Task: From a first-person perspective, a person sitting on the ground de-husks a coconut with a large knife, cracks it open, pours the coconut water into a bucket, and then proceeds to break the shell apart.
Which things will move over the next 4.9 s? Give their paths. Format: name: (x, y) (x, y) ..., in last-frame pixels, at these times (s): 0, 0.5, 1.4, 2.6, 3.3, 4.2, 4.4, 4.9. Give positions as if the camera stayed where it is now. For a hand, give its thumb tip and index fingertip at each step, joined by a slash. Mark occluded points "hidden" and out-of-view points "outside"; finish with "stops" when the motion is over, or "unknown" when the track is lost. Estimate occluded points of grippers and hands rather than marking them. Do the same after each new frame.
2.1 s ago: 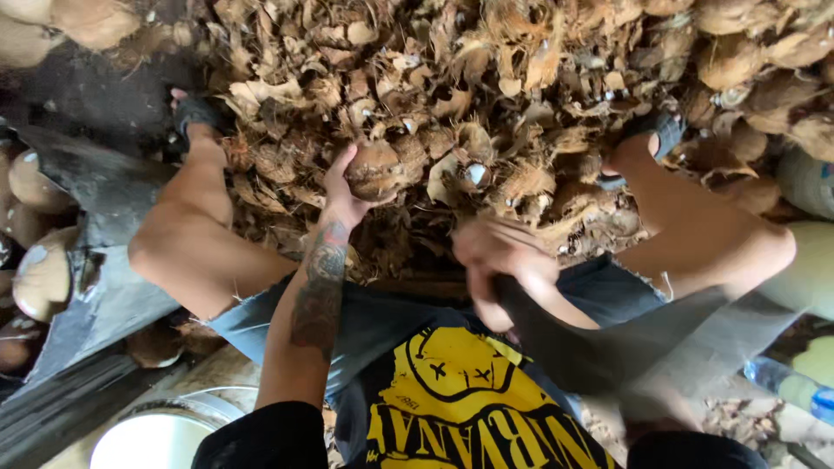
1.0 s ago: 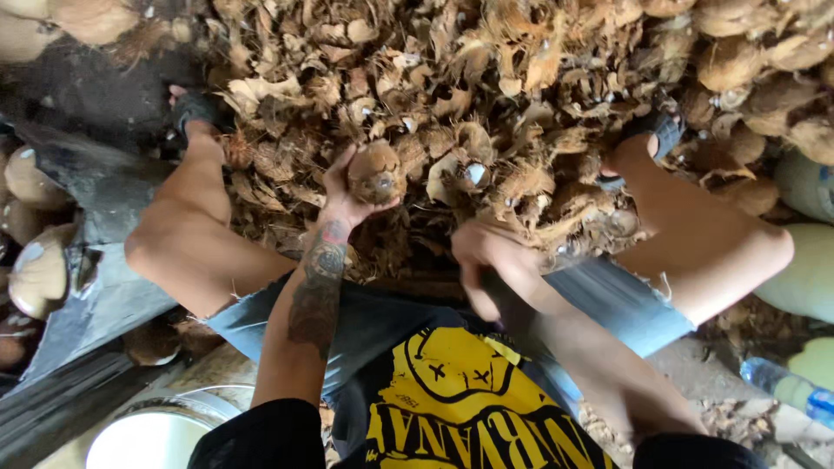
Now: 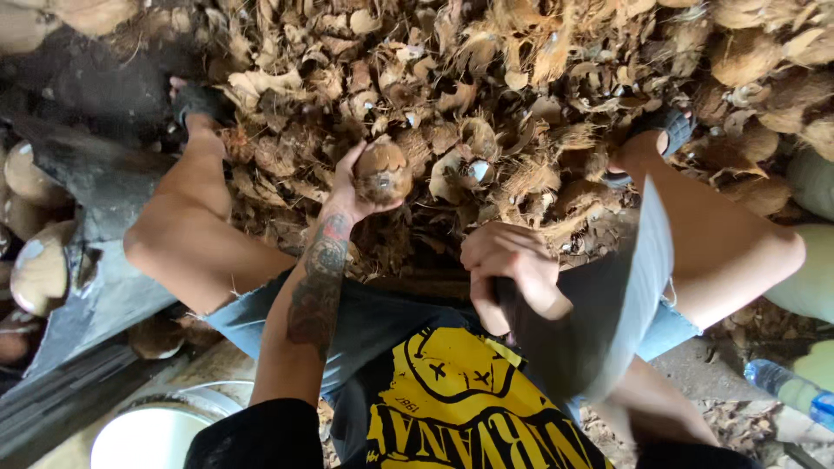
brown coconut: (383, 173) (384, 151) (383, 165) (381, 149) (386, 155) (380, 167) stops
large curved knife: (606, 313) (432, 195) (437, 207) (428, 206) (450, 185) (556, 210) (429, 213) (511, 241)
left hand: (366, 143)/(386, 161) (349, 131)/(373, 130) (362, 153)/(372, 152) (363, 127)/(358, 133) (352, 135)/(376, 135) (363, 139)/(375, 143) (366, 138)/(378, 145) (358, 135)/(371, 146)
right hand: (457, 251)/(456, 261) (448, 278)/(454, 283) (465, 277)/(466, 280) (447, 267)/(454, 263) (452, 255)/(460, 255) (456, 267)/(460, 281) (442, 276)/(449, 268) (443, 262)/(441, 258)

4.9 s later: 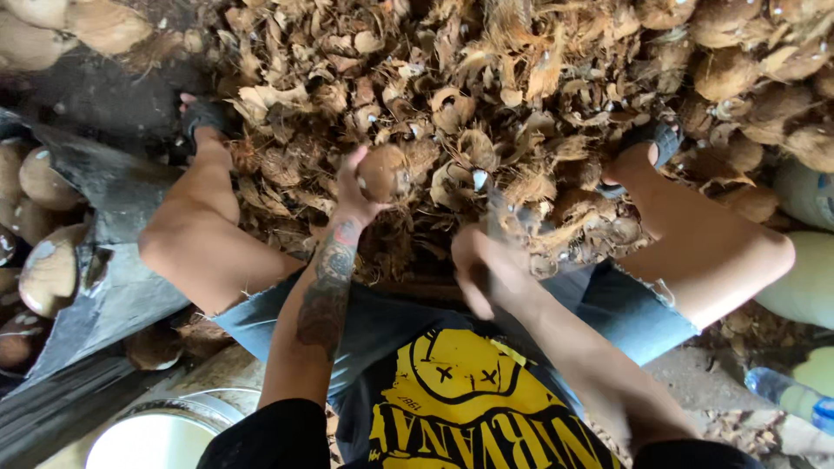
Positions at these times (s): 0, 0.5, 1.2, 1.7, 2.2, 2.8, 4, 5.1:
brown coconut: (384, 173) (381, 181) (377, 170) (377, 168) (376, 174) (375, 180) (386, 193) (388, 186)
large curved knife: (511, 241) (571, 314) (445, 216) (424, 218) (516, 322) (418, 205) (443, 228) (446, 228)
left hand: (363, 144)/(374, 156) (366, 152)/(385, 168) (356, 152)/(373, 147) (361, 146)/(370, 165) (347, 149)/(359, 168) (360, 151)/(376, 164) (379, 149)/(389, 157) (376, 156)/(380, 164)
right hand: (446, 262)/(444, 259) (460, 266)/(463, 265) (450, 271)/(457, 279) (442, 269)/(443, 267) (445, 271)/(450, 275) (439, 267)/(444, 244) (461, 266)/(466, 276) (452, 264)/(463, 264)

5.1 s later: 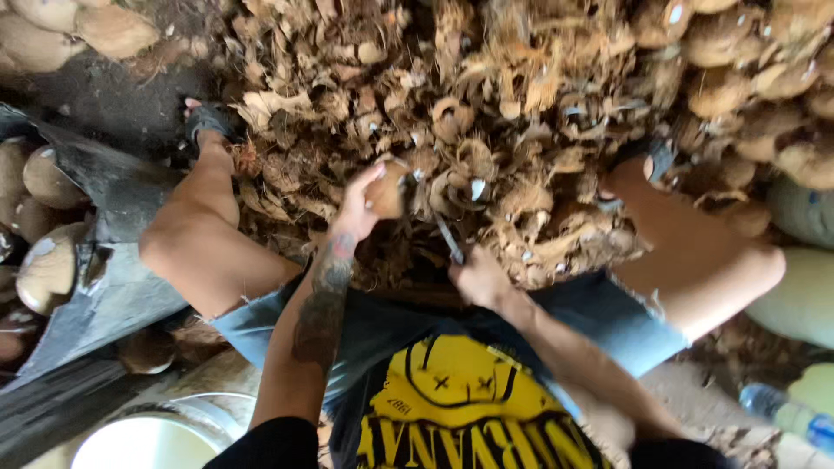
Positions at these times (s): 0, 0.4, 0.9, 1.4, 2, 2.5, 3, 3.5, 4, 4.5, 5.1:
brown coconut: (388, 189) (379, 173) (376, 175) (371, 163) (376, 168) (383, 174) (368, 174) (363, 175) (367, 174) (380, 177) (358, 147)
large curved knife: (444, 232) (575, 374) (642, 312) (425, 212) (444, 210) (434, 228) (552, 180) (450, 204) (463, 211) (429, 212) (495, 195)
left hand: (377, 159)/(381, 167) (362, 151)/(373, 160) (355, 148)/(363, 158) (346, 147)/(365, 136) (357, 150)/(376, 153) (368, 148)/(377, 158) (340, 148)/(362, 149) (346, 147)/(361, 149) (336, 154)/(358, 147) (356, 147)/(372, 151) (323, 129)/(374, 135)
right hand: (450, 267)/(460, 268) (470, 290)/(465, 289) (450, 255)/(451, 260) (439, 286)/(442, 281) (454, 258)/(457, 253) (455, 258)/(453, 257) (470, 256)/(469, 259) (457, 261)/(474, 267) (460, 255)/(468, 277) (433, 265)/(441, 265) (477, 321)/(476, 316)

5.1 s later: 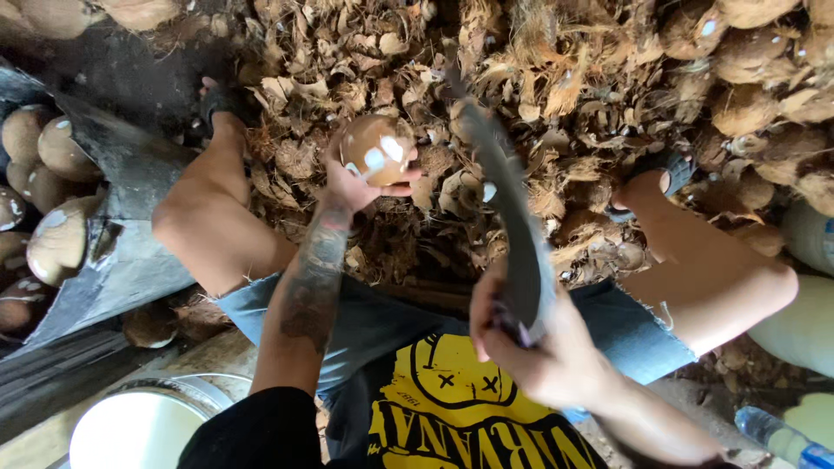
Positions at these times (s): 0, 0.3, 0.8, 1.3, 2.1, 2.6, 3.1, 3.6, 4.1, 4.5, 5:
brown coconut: (375, 150) (389, 167) (397, 164) (384, 178) (392, 173) (393, 193) (398, 180) (388, 173) (391, 172) (401, 185) (403, 175)
large curved knife: (513, 215) (700, 359) (468, 238) (453, 208) (474, 247) (529, 202) (446, 226) (451, 232) (457, 196) (474, 223) (450, 204)
left hand: (341, 130)/(392, 139) (372, 140)/(381, 146) (378, 140)/(387, 143) (367, 147)/(386, 153) (366, 150)/(377, 150) (373, 153)/(407, 159) (372, 158)/(388, 157) (364, 155)/(378, 150) (371, 160)/(386, 153) (391, 162)/(396, 155) (385, 161)/(396, 157)
right hand: (486, 340)/(486, 336) (509, 344)/(517, 348) (462, 292)/(459, 295) (460, 264)/(471, 267) (463, 272)/(460, 264) (483, 256)/(481, 262) (445, 272)/(451, 267) (451, 266)/(455, 267) (463, 253)/(468, 254) (471, 258)/(476, 264) (465, 262)/(473, 262)

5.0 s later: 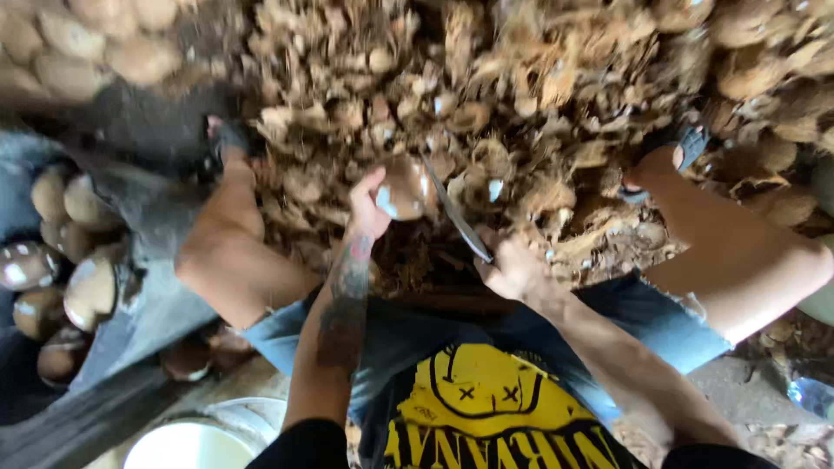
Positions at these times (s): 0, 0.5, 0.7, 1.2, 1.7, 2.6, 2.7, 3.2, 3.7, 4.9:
brown coconut: (404, 189) (415, 201) (404, 201) (404, 203) (406, 205) (28, 238) (49, 232) (77, 212) (78, 227) (78, 227)
large curved knife: (453, 211) (451, 240) (480, 221) (480, 155) (479, 157) (488, 188) stops
left hand: (386, 177)/(397, 172) (405, 186)/(414, 175) (395, 187)/(405, 174) (394, 186)/(401, 177) (399, 185)/(404, 179) (123, 281)/(74, 281) (124, 277)/(76, 276) (132, 269)/(79, 270) (140, 189)/(102, 188) (428, 181)/(429, 164)
right hand: (475, 268)/(484, 267) (476, 280)/(475, 270) (486, 264)/(486, 257) (470, 202)/(491, 188) (417, 188)/(428, 179) (54, 268)/outside (69, 262)/outside (133, 231)/(45, 206) (336, 161)/(325, 136) (537, 182)/(533, 179)

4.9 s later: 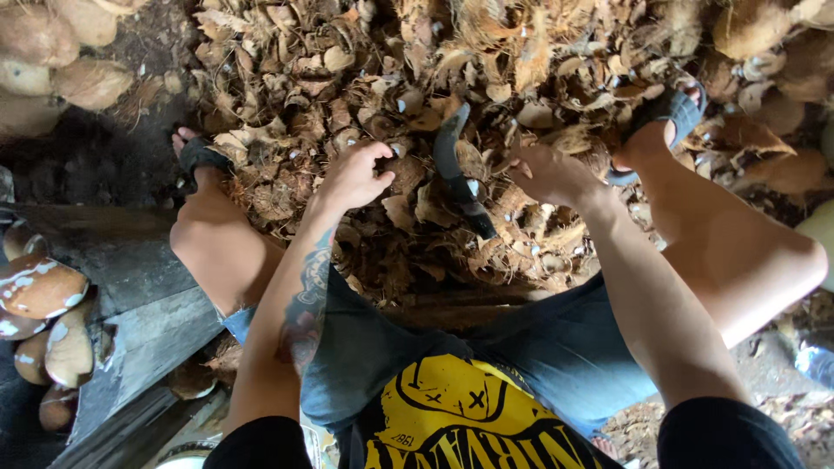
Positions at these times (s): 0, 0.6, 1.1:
right hand: (508, 181)/(505, 175) (496, 183)/(499, 171) (478, 205)/(483, 199)

